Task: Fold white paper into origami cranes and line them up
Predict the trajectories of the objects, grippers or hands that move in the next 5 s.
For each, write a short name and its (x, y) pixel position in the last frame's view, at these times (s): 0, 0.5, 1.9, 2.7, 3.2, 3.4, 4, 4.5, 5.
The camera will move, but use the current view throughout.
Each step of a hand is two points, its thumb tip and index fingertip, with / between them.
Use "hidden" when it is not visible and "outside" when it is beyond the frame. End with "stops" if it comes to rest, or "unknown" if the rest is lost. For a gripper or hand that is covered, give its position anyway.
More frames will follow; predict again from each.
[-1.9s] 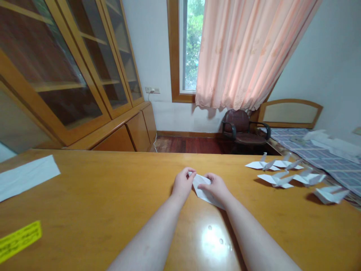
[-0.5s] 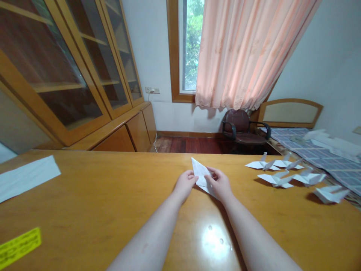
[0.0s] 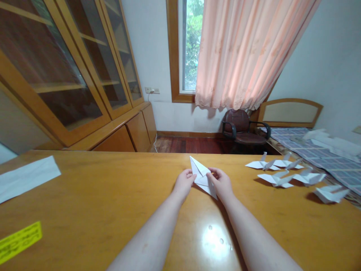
partly folded white paper crane: (202, 177) (202, 177) (200, 188) (196, 185) (198, 177) stops
left hand: (197, 175)/(197, 173) (198, 175)/(197, 172) (194, 176)/(193, 174) (190, 175)/(190, 174) (190, 175)/(189, 175) (189, 174)/(188, 171) (187, 177)/(190, 172) stops
right hand: (208, 173)/(207, 170) (208, 174)/(208, 171) (203, 181)/(204, 172) (196, 197)/(196, 188) (203, 185)/(202, 186) (208, 184)/(205, 183) (202, 187)/(201, 188) (197, 195)/(196, 182) (198, 190)/(195, 184)

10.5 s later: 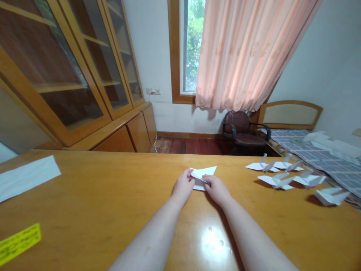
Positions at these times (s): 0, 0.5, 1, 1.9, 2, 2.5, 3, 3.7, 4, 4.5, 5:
partly folded white paper crane: (200, 178) (199, 178) (199, 179) (200, 182) (200, 182) (200, 183) (200, 183) (202, 184) (202, 185) stops
left hand: (193, 180)/(193, 171) (191, 179)/(190, 169) (193, 181)/(194, 174) (194, 180)/(195, 179) (194, 180)/(194, 179) (193, 176)/(194, 181) (193, 178)/(194, 179) (193, 179)/(194, 179) (196, 180)/(196, 181) (194, 174)/(199, 179) (193, 175)/(198, 173)
right hand: (206, 185)/(199, 181) (207, 184)/(199, 182) (205, 182)/(200, 181) (207, 178)/(204, 180) (207, 179)/(204, 180) (207, 178)/(204, 181) (206, 178)/(204, 182) (209, 177)/(209, 180) (208, 177)/(208, 180) (209, 175)/(210, 179) (212, 173)/(213, 178)

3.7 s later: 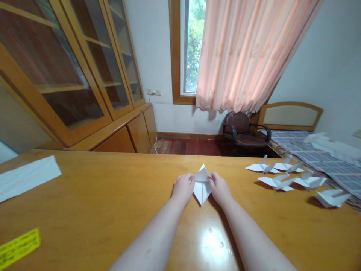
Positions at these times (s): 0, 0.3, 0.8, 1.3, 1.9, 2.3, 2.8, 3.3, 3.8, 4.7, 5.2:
left hand: (193, 179)/(195, 180) (196, 181)/(196, 181) (194, 175)/(199, 180) (193, 176)/(198, 174) (200, 178)/(203, 176) (200, 179)/(201, 180) (201, 180)/(201, 180) (199, 180)/(201, 181) (198, 181)/(198, 181) (197, 187)/(195, 186) (198, 186)/(195, 184)
right hand: (209, 178)/(209, 181) (208, 178)/(208, 181) (209, 176)/(210, 180) (212, 174)/(213, 179) (210, 175)/(210, 179) (207, 177)/(208, 181) (207, 177)/(208, 182) (206, 177)/(207, 181) (203, 183)/(203, 180) (208, 181)/(208, 183) (207, 180)/(209, 184)

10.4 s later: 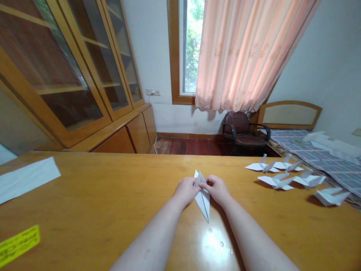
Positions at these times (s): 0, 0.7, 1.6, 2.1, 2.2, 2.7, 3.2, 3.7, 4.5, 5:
right hand: (201, 184)/(203, 187) (203, 181)/(205, 187) (205, 178)/(205, 183) (205, 178)/(205, 183) (205, 178)/(205, 183) (205, 178)/(205, 183) (205, 178)/(205, 183) (205, 177)/(205, 183) (205, 178)/(205, 183) (203, 182)/(204, 185)

